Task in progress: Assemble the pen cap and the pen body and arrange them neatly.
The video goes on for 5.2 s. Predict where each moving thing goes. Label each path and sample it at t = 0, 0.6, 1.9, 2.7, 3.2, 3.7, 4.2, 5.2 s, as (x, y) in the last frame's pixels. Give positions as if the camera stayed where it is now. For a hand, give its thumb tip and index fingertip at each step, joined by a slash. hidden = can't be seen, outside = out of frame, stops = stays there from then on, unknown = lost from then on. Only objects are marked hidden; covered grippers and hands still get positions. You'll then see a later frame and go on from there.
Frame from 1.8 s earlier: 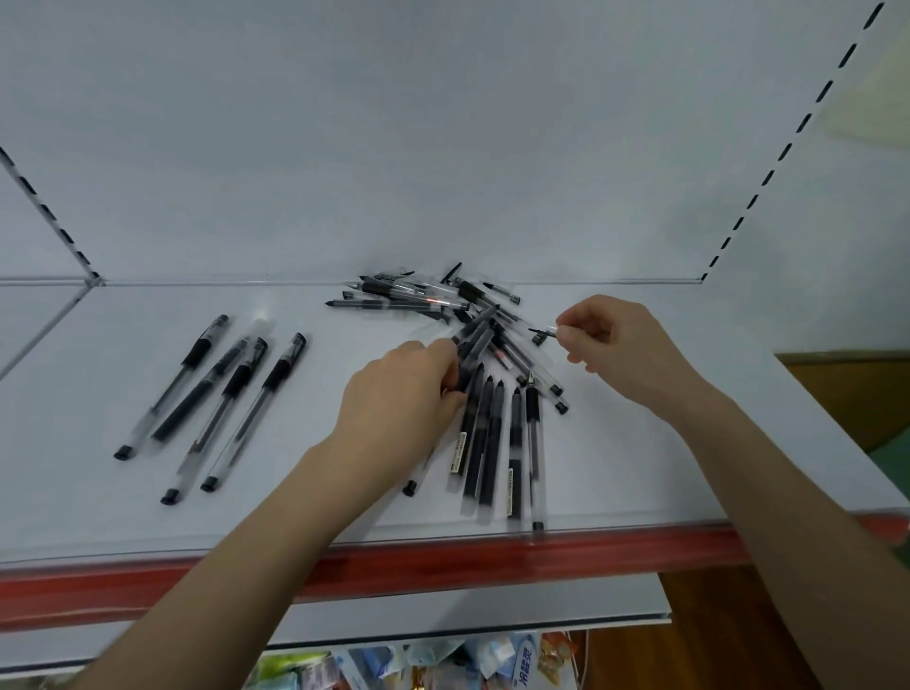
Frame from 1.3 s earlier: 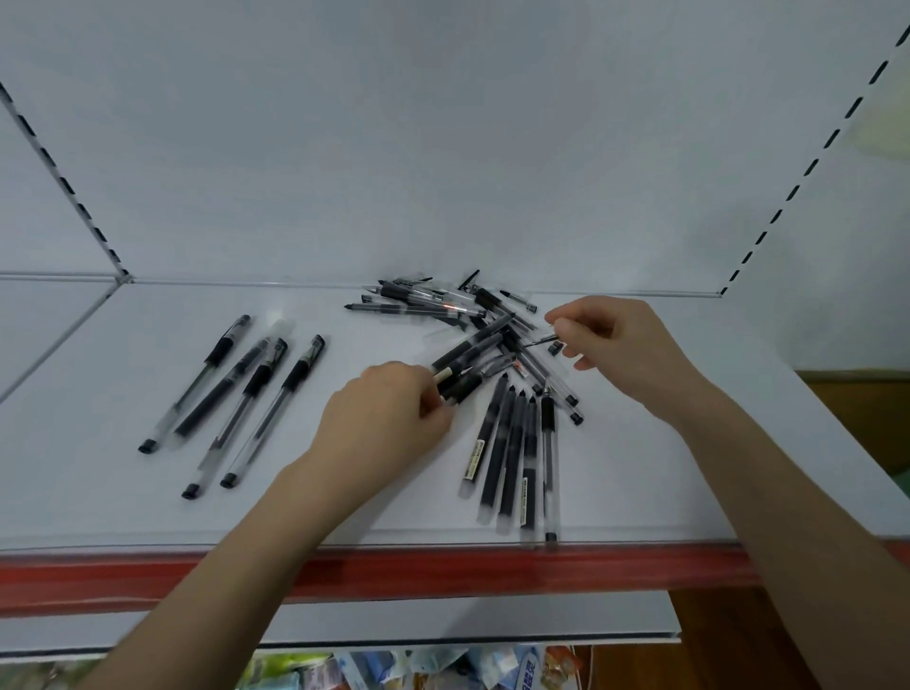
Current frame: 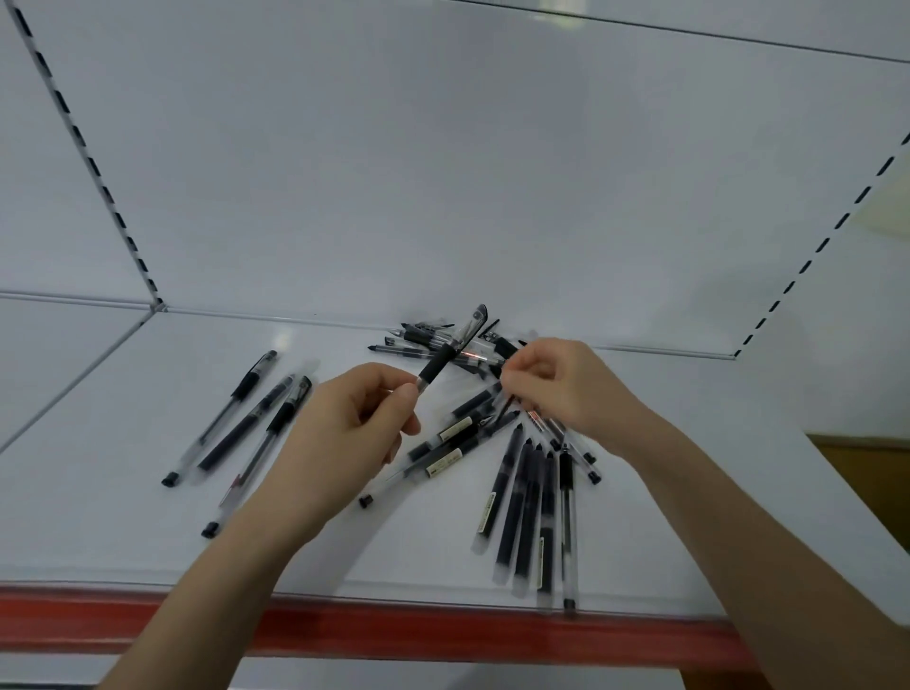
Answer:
clear pen with black grip: (424, 378) (418, 375) (284, 448) stops
frosted black pen: (476, 400) (476, 400) (476, 400) (451, 437) (501, 330) (533, 310) (518, 306) (454, 384)
clear cap with black clip: (473, 323) (457, 327) (333, 389) stops
clear cap with black clip: (502, 407) (493, 453) stops
frosted pen cap: hidden hidden hidden (358, 428) (375, 365) (394, 331) (361, 325) (402, 329)
left hand: (407, 386)/(427, 393) (408, 381)/(426, 384) (384, 458)/(375, 444) (373, 418)/(360, 419) (369, 325)/(375, 335) (404, 328)/(402, 290) (358, 308)/(362, 290) (377, 287)/(382, 284)
right hand: (499, 379)/(497, 379) (459, 296)/(451, 293) (428, 418)/(425, 415) (457, 434)/(453, 425) (540, 289)/(554, 251) (595, 304)/(600, 298) (589, 301)/(593, 297) (457, 407)/(442, 418)

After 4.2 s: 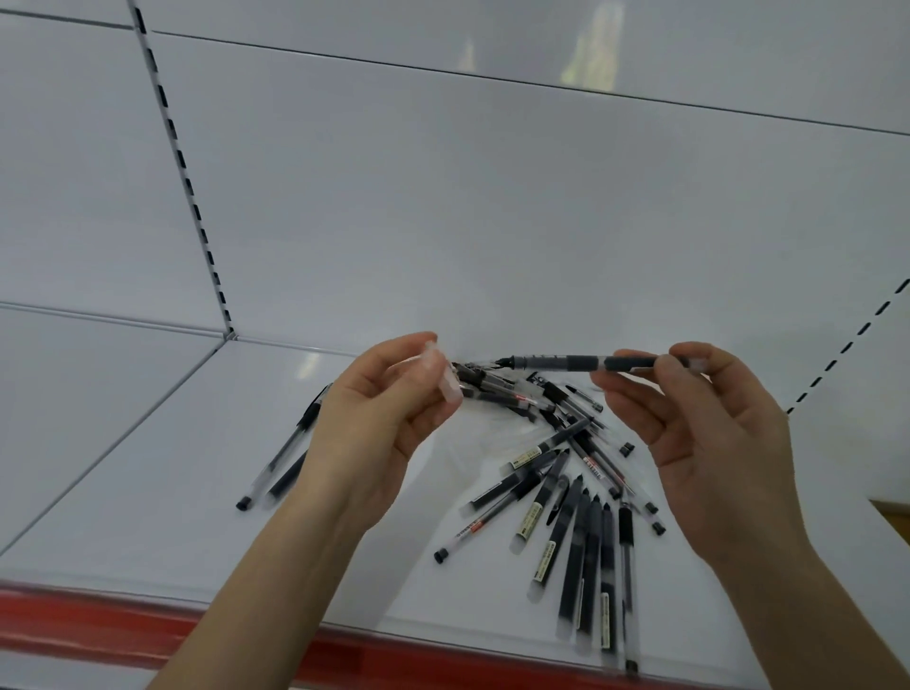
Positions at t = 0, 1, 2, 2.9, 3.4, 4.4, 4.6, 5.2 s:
clear pen with black grip: (495, 512) (495, 512) (495, 512) (452, 471) (481, 436) (520, 441) (521, 449) (405, 477)
frosted black pen: (597, 364) (525, 431) (364, 507) stops
clear cap with black clip: (557, 501) (557, 501) (557, 501) (557, 501) (576, 414) (570, 396) (569, 405) (457, 446)
frosted pen cap: (444, 371) (478, 376) hidden hidden hidden hidden hidden hidden
left hand: (443, 356)/(445, 339) (456, 336)/(463, 334) (390, 405)/(382, 383) (436, 472)/(450, 467) (466, 442)/(480, 439) (513, 445)/(527, 450) (515, 454)/(524, 462) (397, 484)/(388, 472)
right hand: (662, 361)/(668, 359) (527, 454)/(515, 464) (554, 444)/(549, 448) (561, 450)/(565, 456) (572, 395)/(578, 388) (573, 375)/(582, 373) (573, 385)/(583, 385) (559, 503)/(567, 491)

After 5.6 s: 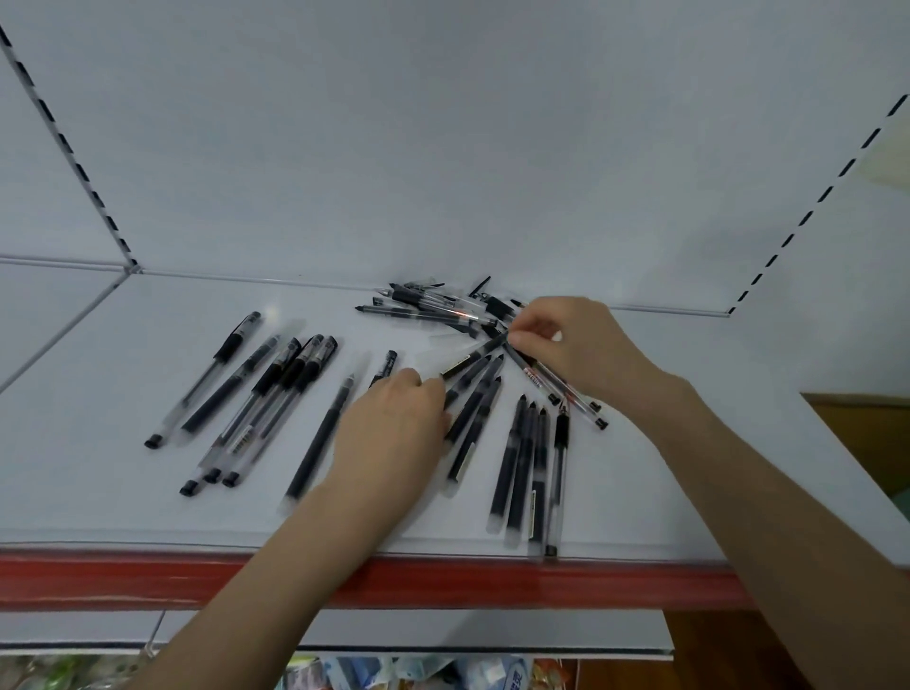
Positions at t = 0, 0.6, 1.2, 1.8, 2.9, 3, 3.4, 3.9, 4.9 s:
frosted black pen: (472, 360) (415, 393) (401, 323) (421, 329) (426, 340) (420, 342) (415, 346) (267, 386) (267, 412)
frosted black pen: (464, 384) (464, 384) (464, 384) (464, 384) (464, 384) (464, 384) (464, 384) (464, 384) (506, 356)
frosted pen cap: hidden hidden (503, 266) (521, 293) (498, 261) (493, 262) (468, 291) hidden hidden
left hand: (448, 385)/(438, 377) (354, 398)/(365, 388) (397, 342)/(413, 342) (419, 349)/(431, 350) (421, 355)/(438, 351) (420, 357)/(436, 353) (413, 358)/(432, 355) (269, 388)/(271, 402) (508, 354)/(482, 347)
right hand: (505, 335)/(503, 338) (442, 341)/(450, 329) (513, 261)/(486, 259) (516, 287)/(521, 284) (516, 237)/(513, 222) (509, 239)/(506, 227) (487, 270)/(491, 258) (464, 340)/(459, 337) (601, 313)/(610, 303)

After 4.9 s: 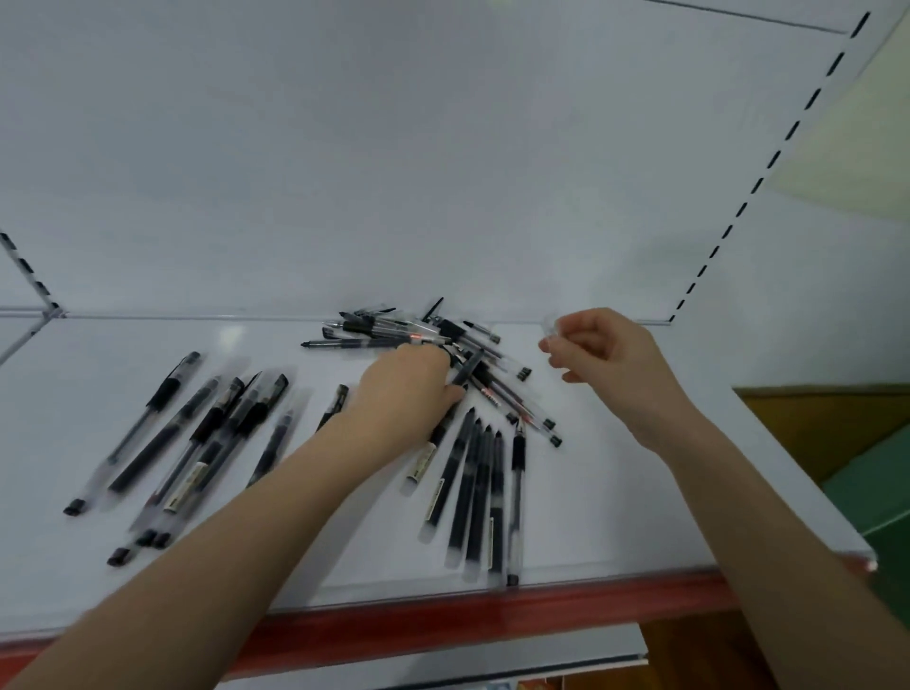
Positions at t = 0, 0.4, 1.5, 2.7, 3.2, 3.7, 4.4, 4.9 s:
frosted black pen: (458, 381) (428, 379) (380, 362) (236, 431) (219, 452) (219, 452) hidden hidden
frosted black pen: (432, 442) (432, 442) (432, 442) (432, 442) (436, 406) (406, 364) (402, 368) (390, 369)
frosted pen cap: (550, 331) (532, 328) (460, 306) (273, 391) (273, 384) hidden hidden hidden
frosted pen cap: hidden hidden hidden (370, 390) (511, 326) (508, 311) (495, 314) (500, 307)
left hand: (462, 377)/(436, 372) (405, 377)/(402, 380) (381, 377)/(397, 374) (255, 433)/(243, 423) (434, 408)/(411, 409) (401, 374)/(417, 386) (394, 379)/(410, 392) (382, 383)/(399, 393)
right hand: (547, 333)/(554, 323) (531, 325)/(516, 310) (471, 288)/(449, 264) (381, 377)/(376, 369) (514, 327)/(512, 324) (518, 306)/(497, 299) (502, 311)/(485, 299) (495, 310)/(500, 295)

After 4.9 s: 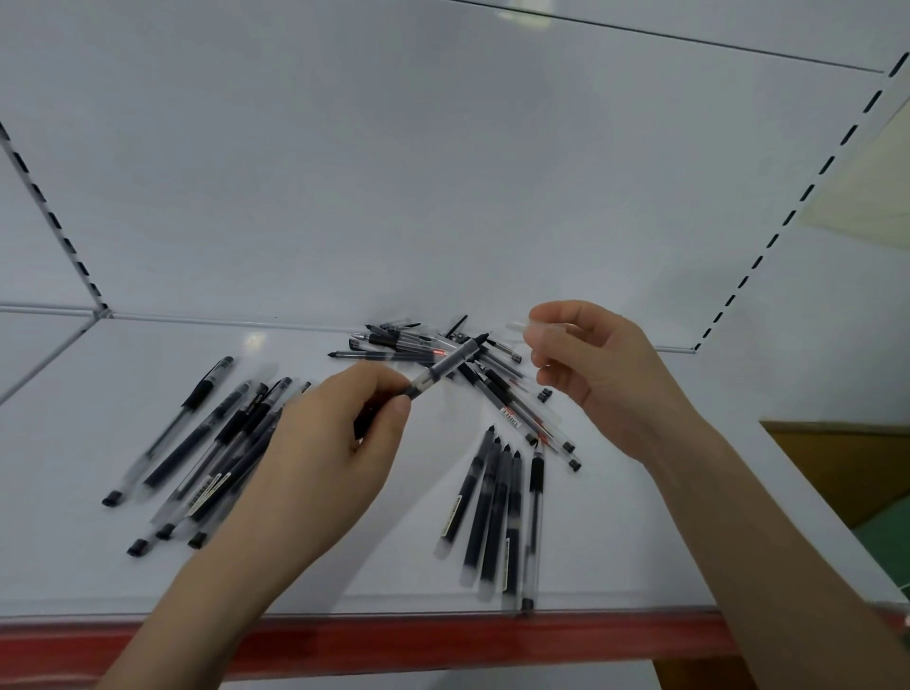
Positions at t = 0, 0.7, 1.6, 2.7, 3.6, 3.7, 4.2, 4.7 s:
frosted black pen: (418, 386) (405, 389) (411, 408) (260, 438) (203, 464) stops
frosted black pen: (468, 487) (468, 487) (468, 487) (468, 487) (459, 435) (473, 420) (432, 390) (428, 398)
frosted pen cap: (526, 330) (513, 339) (495, 353) (290, 408) (284, 415) stops
frosted pen cap: hidden hidden hidden hidden (561, 365) (554, 345) (522, 338) (521, 344)
left hand: (407, 398)/(424, 409) (401, 399)/(413, 408) (404, 418)/(424, 432) (280, 440)/(263, 427) (459, 425)/(455, 432) (472, 421)/(470, 433) (435, 403)/(438, 411) (431, 412)/(433, 425)
right hand: (520, 332)/(525, 317) (507, 352)/(507, 328) (482, 357)/(475, 342) (442, 399)/(448, 392) (562, 359)/(558, 332) (556, 336)/(556, 310) (526, 337)/(508, 319) (520, 349)/(509, 336)

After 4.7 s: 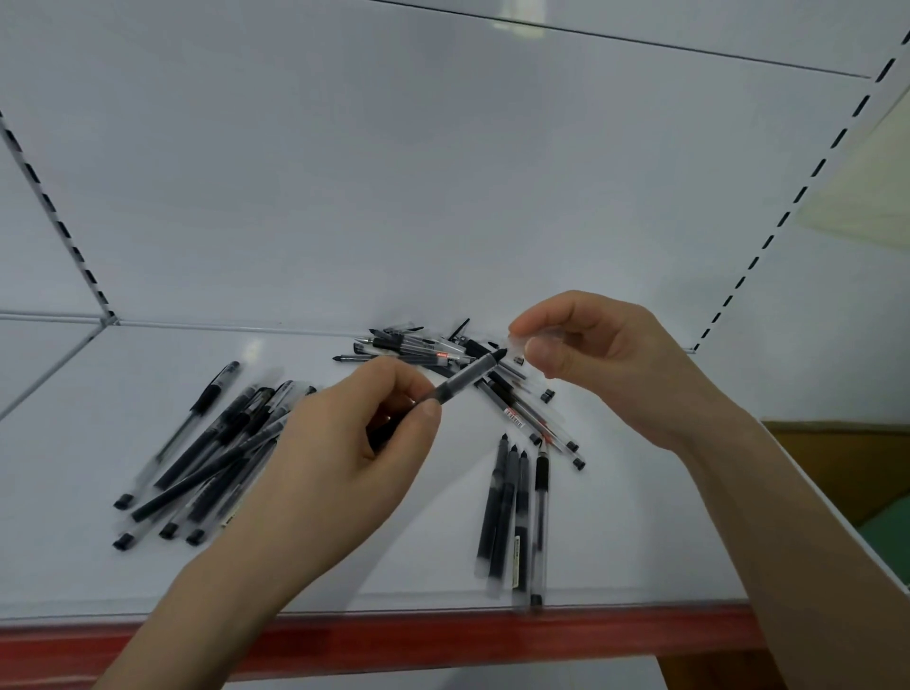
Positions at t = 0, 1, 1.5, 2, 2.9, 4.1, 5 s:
frosted black pen: (438, 396) (434, 401) (423, 395) (277, 432) (259, 478) stops
frosted black pen: (493, 499) (493, 499) (493, 499) (493, 499) (493, 499) (414, 381) (426, 389)
frosted pen cap: (526, 343) (506, 336) (480, 346) (330, 400) (328, 416) hidden hidden
frosted pen cap: hidden hidden hidden hidden (553, 370) (510, 329) (497, 322)
left hand: (440, 409)/(442, 422) (436, 411)/(439, 426) (431, 403)/(433, 419) (296, 433)/(298, 432) (482, 448)/(459, 446) (435, 386)/(447, 405) (435, 399)/(437, 409)
right hand: (526, 348)/(514, 335) (522, 315)/(516, 306) (493, 330)/(489, 320) (423, 373)/(419, 367) (544, 376)/(550, 376) (513, 328)/(496, 318) (520, 301)/(515, 293)

